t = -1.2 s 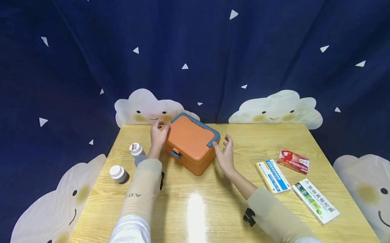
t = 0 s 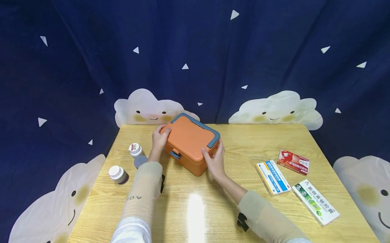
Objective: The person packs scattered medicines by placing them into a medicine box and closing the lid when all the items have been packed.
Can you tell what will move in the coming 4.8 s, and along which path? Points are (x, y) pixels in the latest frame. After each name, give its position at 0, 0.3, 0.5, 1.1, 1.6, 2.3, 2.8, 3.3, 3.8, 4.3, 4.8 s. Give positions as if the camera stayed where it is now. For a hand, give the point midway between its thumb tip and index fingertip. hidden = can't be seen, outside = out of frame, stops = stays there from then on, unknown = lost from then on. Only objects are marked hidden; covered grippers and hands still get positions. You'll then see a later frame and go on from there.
orange medicine box with hinged lid: (193, 144) (193, 144) (195, 145) (197, 147) (199, 149) (202, 152) (206, 155) (210, 157) (213, 159) (216, 160) (218, 161)
left hand: (171, 126) (172, 127) (172, 128) (175, 133) (177, 139) (180, 145) (184, 150) (188, 154) (190, 157) (193, 158) (195, 159)
right hand: (214, 143) (215, 143) (217, 143) (222, 143) (226, 143) (230, 144) (234, 144) (239, 146) (241, 146) (243, 147) (245, 148)

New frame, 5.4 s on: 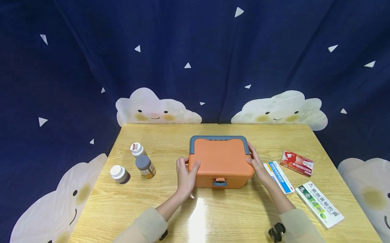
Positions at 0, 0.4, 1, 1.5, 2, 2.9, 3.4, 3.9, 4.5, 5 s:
right hand: (248, 150) (249, 150) (250, 152) (250, 159) (247, 164) unknown

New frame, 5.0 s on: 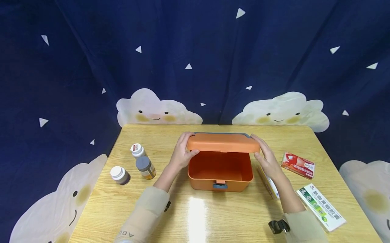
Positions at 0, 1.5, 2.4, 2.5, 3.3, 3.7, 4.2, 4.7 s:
left hand: (199, 142) (194, 124) (194, 122) (194, 122) (193, 128) (194, 131) (195, 134) (194, 138)
right hand: (254, 142) (255, 123) (250, 123) (248, 123) (244, 129) (244, 132) (242, 137) (242, 139)

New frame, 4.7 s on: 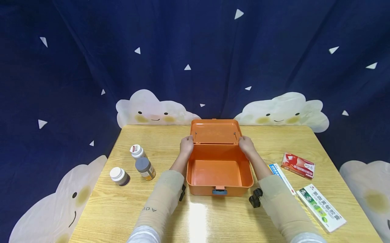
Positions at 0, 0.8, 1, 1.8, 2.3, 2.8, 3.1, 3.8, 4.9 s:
left hand: (193, 139) (194, 136) (195, 141) (191, 161) stops
right hand: (242, 140) (241, 139) (242, 138) (242, 138) (240, 137) (246, 135) (253, 143) (268, 164) (272, 175)

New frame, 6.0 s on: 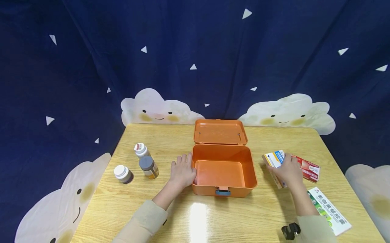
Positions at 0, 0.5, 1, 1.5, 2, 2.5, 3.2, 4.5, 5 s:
blue, white and yellow medicine carton: (282, 168) (276, 155) (264, 150) (245, 150) (229, 154) (220, 160) (213, 166) (211, 168) (210, 169)
right hand: (278, 161) (274, 148) (259, 143) (239, 144) (221, 152) (212, 160) (206, 167) (204, 169) (204, 170)

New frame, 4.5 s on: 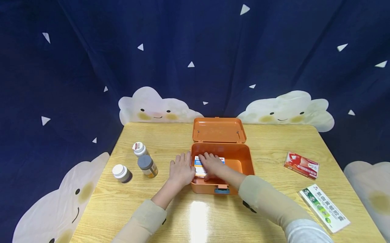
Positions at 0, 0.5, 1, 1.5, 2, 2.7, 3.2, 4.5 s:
right hand: (203, 168) (203, 169) (203, 169) (203, 169) (202, 166) (208, 159) (220, 150) (279, 151)

